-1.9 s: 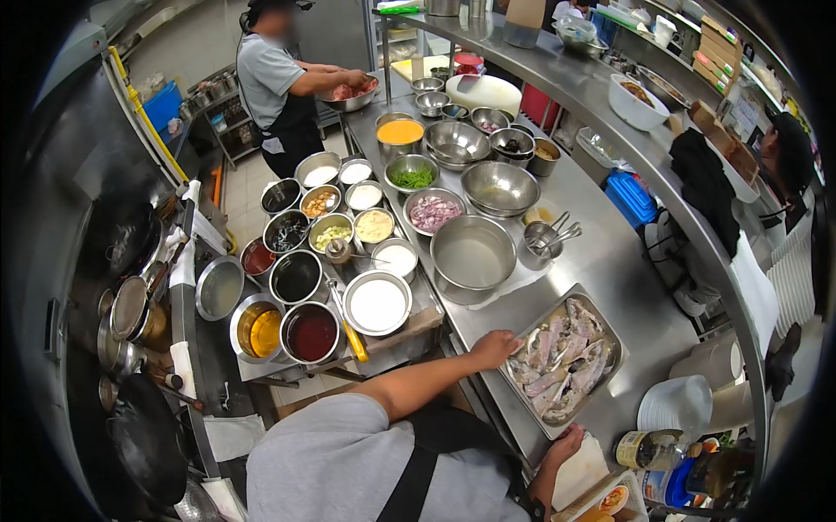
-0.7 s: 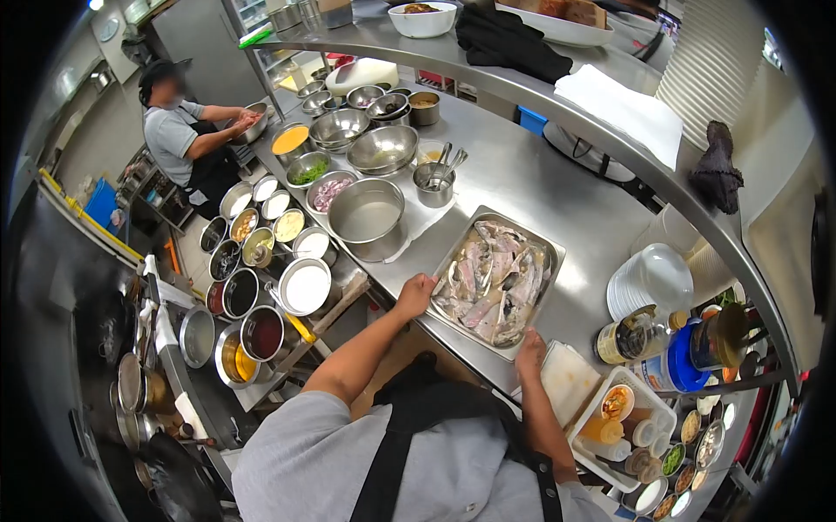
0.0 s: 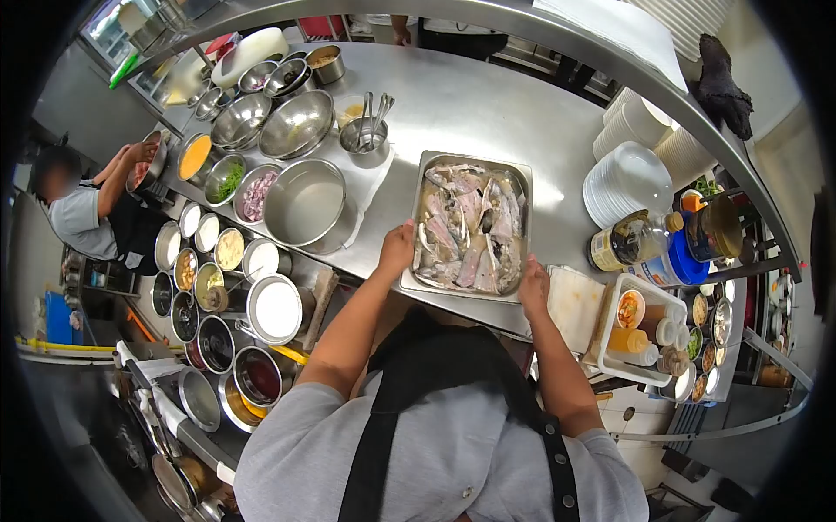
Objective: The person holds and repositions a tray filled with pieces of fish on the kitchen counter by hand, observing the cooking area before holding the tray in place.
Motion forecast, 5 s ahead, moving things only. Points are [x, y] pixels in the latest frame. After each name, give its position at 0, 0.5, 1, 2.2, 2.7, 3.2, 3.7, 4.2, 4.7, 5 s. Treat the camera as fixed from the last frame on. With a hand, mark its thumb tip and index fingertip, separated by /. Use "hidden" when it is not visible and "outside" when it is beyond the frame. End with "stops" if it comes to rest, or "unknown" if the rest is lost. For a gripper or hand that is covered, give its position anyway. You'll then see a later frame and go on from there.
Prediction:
right hand: [531, 258]/[520, 268] [529, 262]/[520, 274] [529, 260]/[520, 273] [527, 269]/[516, 277] [528, 271]/[520, 282] [526, 272]/[519, 282] [523, 275]/[514, 286] [522, 279]/[510, 288] [531, 265]/[525, 273] [533, 252]/[527, 263]

